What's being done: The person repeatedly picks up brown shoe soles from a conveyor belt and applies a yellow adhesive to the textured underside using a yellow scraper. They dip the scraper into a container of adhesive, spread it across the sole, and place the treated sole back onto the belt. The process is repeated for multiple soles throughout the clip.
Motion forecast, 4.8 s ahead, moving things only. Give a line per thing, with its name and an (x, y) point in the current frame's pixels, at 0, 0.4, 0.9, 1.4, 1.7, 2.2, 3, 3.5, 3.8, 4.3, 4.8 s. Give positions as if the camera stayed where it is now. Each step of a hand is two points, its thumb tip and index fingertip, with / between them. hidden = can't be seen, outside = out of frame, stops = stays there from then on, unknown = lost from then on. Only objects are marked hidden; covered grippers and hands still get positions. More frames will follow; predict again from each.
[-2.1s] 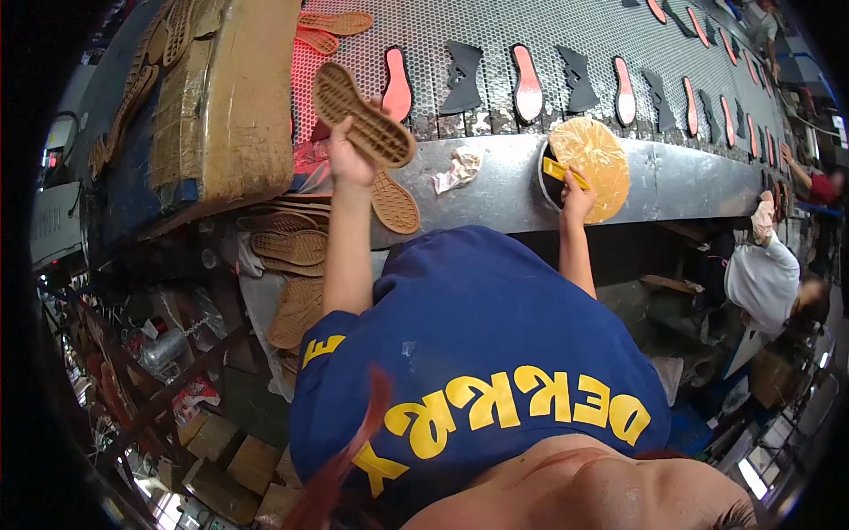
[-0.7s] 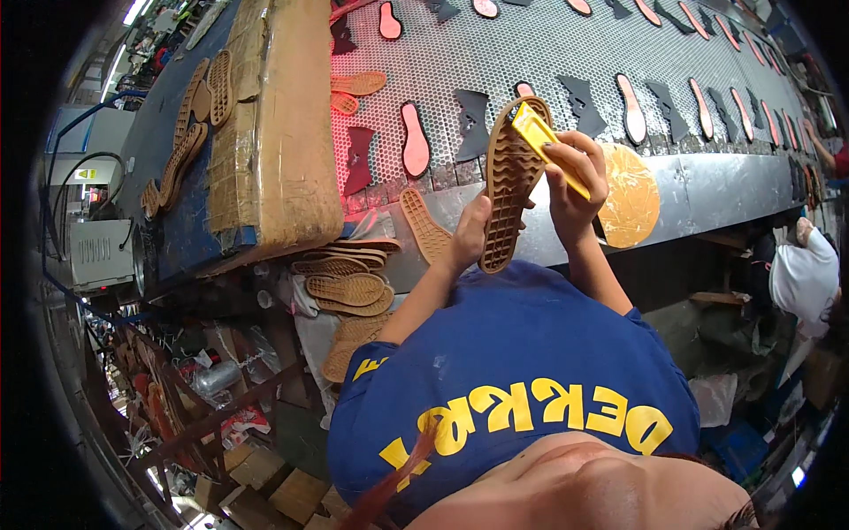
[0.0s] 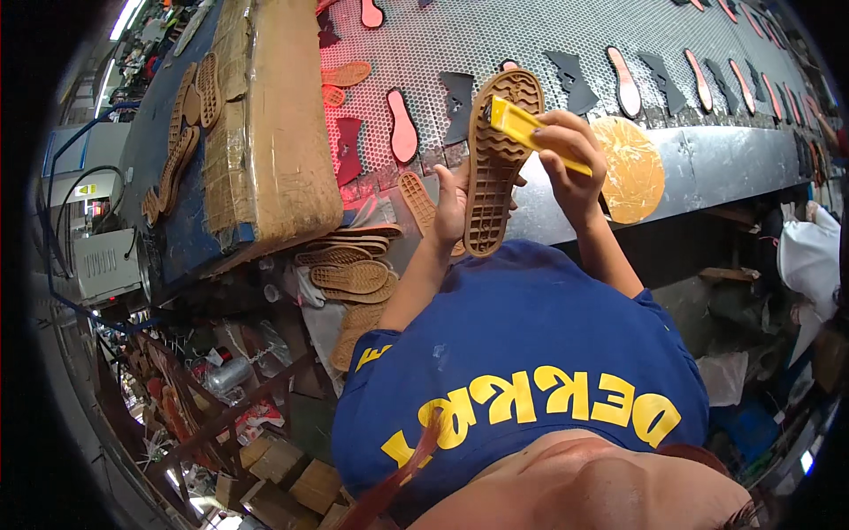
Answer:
brown rubber shoe sole: (497, 162) (497, 165) (479, 166) (474, 168) (471, 169) (474, 172) (478, 182) (506, 189) (516, 196) (511, 185) (412, 164)
yellow adhesive scraper: (533, 134) (527, 139) (502, 193) (497, 182) (498, 189) (500, 196) (501, 241) (518, 232) (526, 222) (584, 155) (596, 182)
left hand: (426, 165)/(502, 153) (427, 166)/(503, 158) (412, 152)/(483, 138) (414, 150)/(478, 139) (412, 151)/(476, 143) (419, 151)/(484, 149) (428, 157)/(494, 157) (483, 157)/(522, 160) (497, 155)/(539, 177) (487, 147)/(532, 169) (431, 190)/(380, 121)
right hand: (535, 150)/(539, 132) (523, 155)/(531, 137) (503, 207)/(504, 189) (495, 200)/(499, 180) (499, 200)/(502, 184) (503, 200)/(505, 189) (503, 250)/(508, 238) (529, 237)/(521, 231) (537, 227)/(525, 226) (608, 159)/(596, 154) (592, 190)/(590, 182)

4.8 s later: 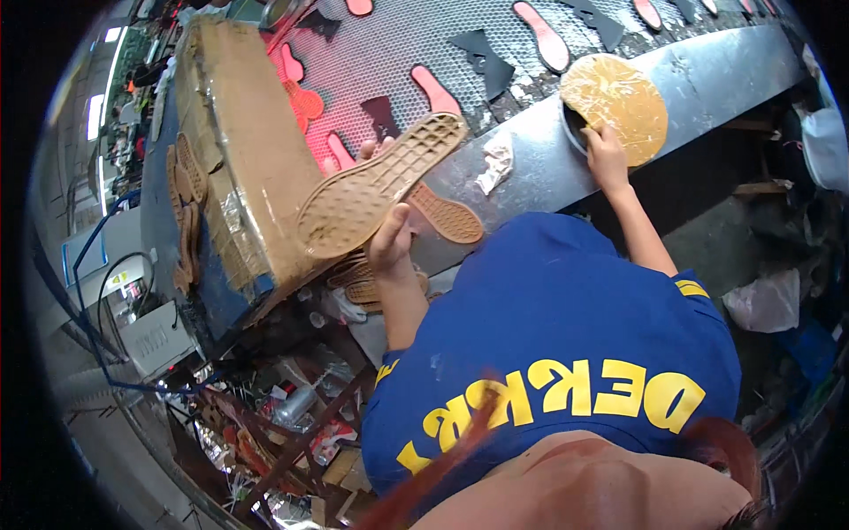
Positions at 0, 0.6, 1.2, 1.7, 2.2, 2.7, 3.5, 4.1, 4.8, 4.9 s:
brown rubber shoe sole: (378, 185) (391, 194) (408, 201) (410, 193) (409, 183) (419, 184) (443, 175) (409, 183) (424, 193) (423, 192)
yellow adhesive scraper: (593, 130) (581, 109) (493, 123) (457, 155) (419, 213) (417, 219) (432, 226) (431, 115) (433, 155) (429, 162)
left hand: (404, 204)/(334, 155) (434, 227)/(340, 177) (472, 237)/(398, 164) (470, 200)/(407, 147) (428, 187)/(383, 151) (384, 161)/(410, 132) (426, 188)/(429, 134) (353, 147)/(416, 117) (369, 163)/(428, 137) (369, 161)/(427, 139)
right hand: (591, 139)/(587, 131) (599, 111)/(586, 110) (510, 184)/(502, 127) (477, 219)/(472, 166) (455, 286)/(437, 226) (451, 278)/(440, 232) (467, 252)/(464, 225) (446, 125)/(432, 113) (444, 157)/(430, 145) (444, 164)/(429, 154)

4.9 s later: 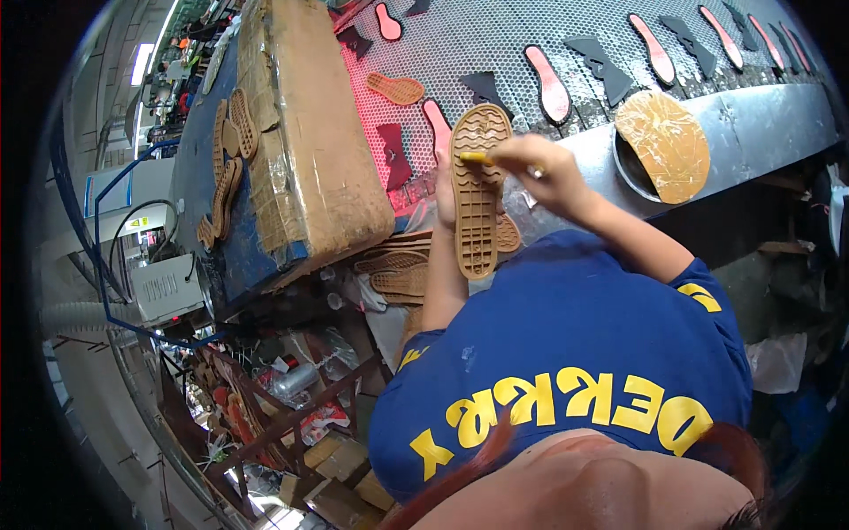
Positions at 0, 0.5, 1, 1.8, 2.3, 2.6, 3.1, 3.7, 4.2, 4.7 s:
brown rubber shoe sole: (478, 189) (465, 195) (468, 197) (427, 113) (408, 69) stops
yellow adhesive scraper: (494, 160) (500, 168) (487, 251) (591, 138) (640, 163) (644, 167) (644, 171) (637, 166) (638, 159) (633, 147)
brown rubber shoe sole: (507, 232) (507, 232) (507, 232) (507, 232) (473, 207) (481, 207) (510, 182) (544, 160) (516, 132) (496, 160)
left hand: (431, 150)/(490, 140) (433, 143)/(491, 139) (450, 145)/(504, 137) (381, 101)/(421, 73) (494, 211)/(446, 210) (500, 224)/(460, 211) (463, 215)/(453, 190) (529, 175)/(513, 155) (505, 146)/(514, 145) (457, 169)/(479, 158)
right hand: (507, 166)/(496, 153) (505, 173)/(496, 159) (502, 250)/(484, 247) (597, 133)/(590, 122) (646, 158)/(646, 153) (648, 165)/(650, 160) (639, 174)/(638, 167) (637, 171)/(637, 165) (646, 159)/(646, 150) (648, 151)/(645, 146)

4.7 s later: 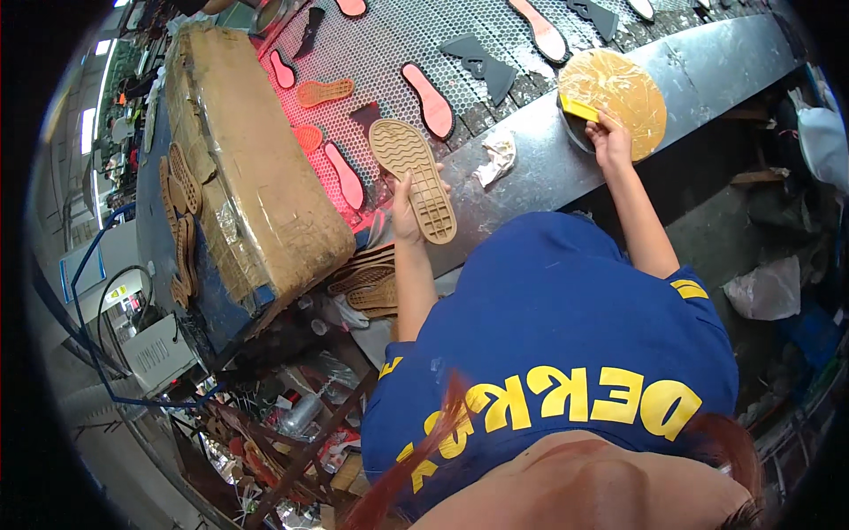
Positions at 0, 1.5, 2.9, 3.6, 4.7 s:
yellow adhesive scraper: (582, 110) (485, 141) (474, 210) (479, 221) (606, 84)
brown rubber shoe sole: (414, 179) (441, 204) (420, 190) (420, 192) (422, 167)
left hand: (401, 174)/(421, 157) (401, 173)/(475, 158) (393, 156)/(452, 132) (439, 155)/(477, 141) (415, 154)/(465, 137)
right hand: (599, 111)/(595, 107) (498, 168)/(497, 137) (490, 233)/(485, 206) (507, 229)/(491, 210) (627, 83)/(616, 76)

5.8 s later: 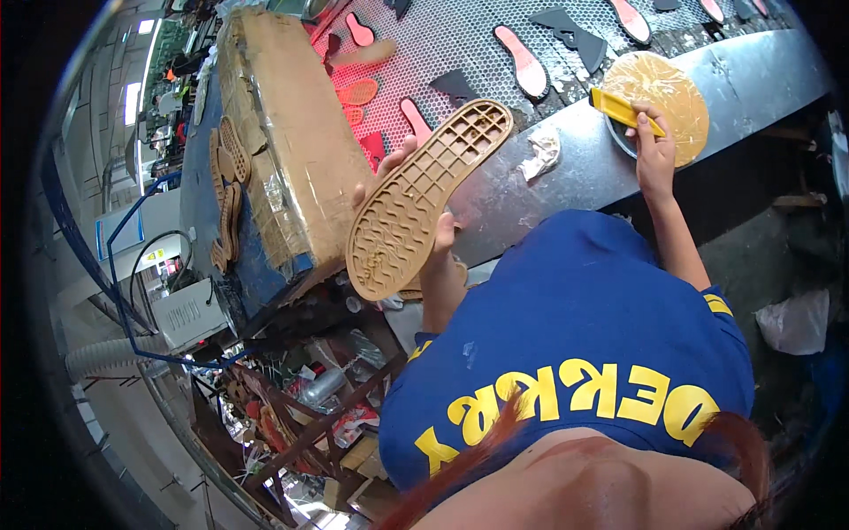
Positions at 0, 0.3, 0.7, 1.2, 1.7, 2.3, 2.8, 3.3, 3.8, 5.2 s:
yellow adhesive scraper: (625, 113) (562, 147) (529, 150) (489, 169) (457, 219) (456, 230) (467, 231) (531, 119) (471, 163) (491, 126)
brown rubber shoe sole: (424, 196) (430, 201) (441, 204) (440, 196) (429, 186) (434, 186) (457, 183) (415, 166) (431, 178) (432, 174)
left hand: (450, 212)/(363, 173) (479, 206)/(419, 153) (500, 216)/(459, 151) (392, 186)/(412, 131) (457, 165)/(427, 125) (498, 188)/(444, 134) (451, 174)/(460, 130) (441, 166)/(426, 115) (397, 153)/(460, 128) (435, 157)/(476, 134)
right hand: (641, 116)/(630, 112) (585, 200)/(577, 146) (537, 202)/(540, 151) (498, 224)/(501, 173) (488, 276)/(481, 226) (500, 285)/(479, 237) (512, 252)/(498, 233) (550, 122)/(546, 99) (481, 168)/(458, 160) (498, 124)/(490, 118)

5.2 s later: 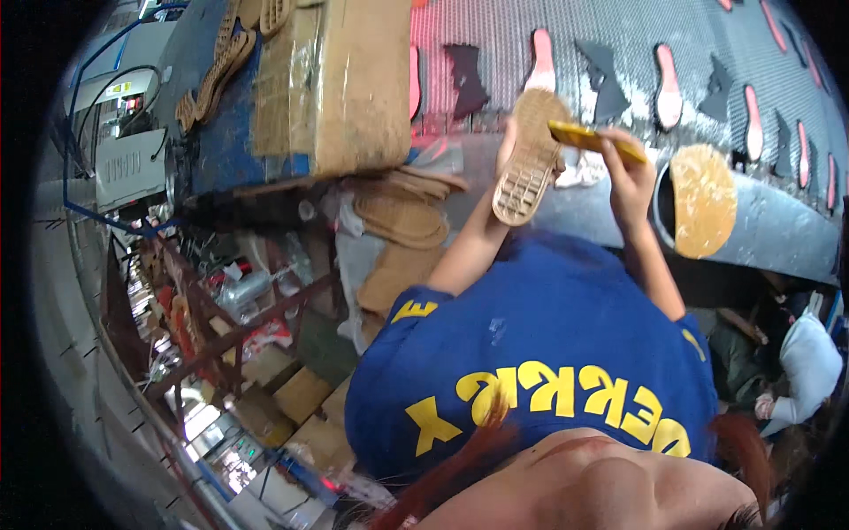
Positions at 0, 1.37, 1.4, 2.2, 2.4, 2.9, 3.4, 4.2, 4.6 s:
yellow adhesive scraper: (596, 140) (653, 167) (655, 170) (660, 222) (670, 233) (659, 212) (655, 205) (671, 199) (697, 173)
brown rubber shoe sole: (529, 156) (450, 9) stops
brown rubber shoe sole: hidden (389, 212) (390, 210) (401, 235) (436, 200) (515, 173) (562, 145) (580, 148) (618, 177)
left hand: (499, 119)/(552, 123) (428, 207)/(398, 219) (426, 208)/(396, 220) (418, 217)/(402, 220) (432, 222)/(424, 206) (504, 178)/(518, 160) (558, 167)/(554, 163) (564, 133)/(601, 147) (585, 151)/(629, 172)
right hand: (604, 144)/(599, 132) (665, 163)/(659, 155) (665, 167)/(659, 158) (666, 221)/(665, 212) (671, 230)/(672, 225) (654, 211)/(654, 205) (655, 207)/(658, 200) (685, 206)/(684, 199) (719, 193)/(713, 178)

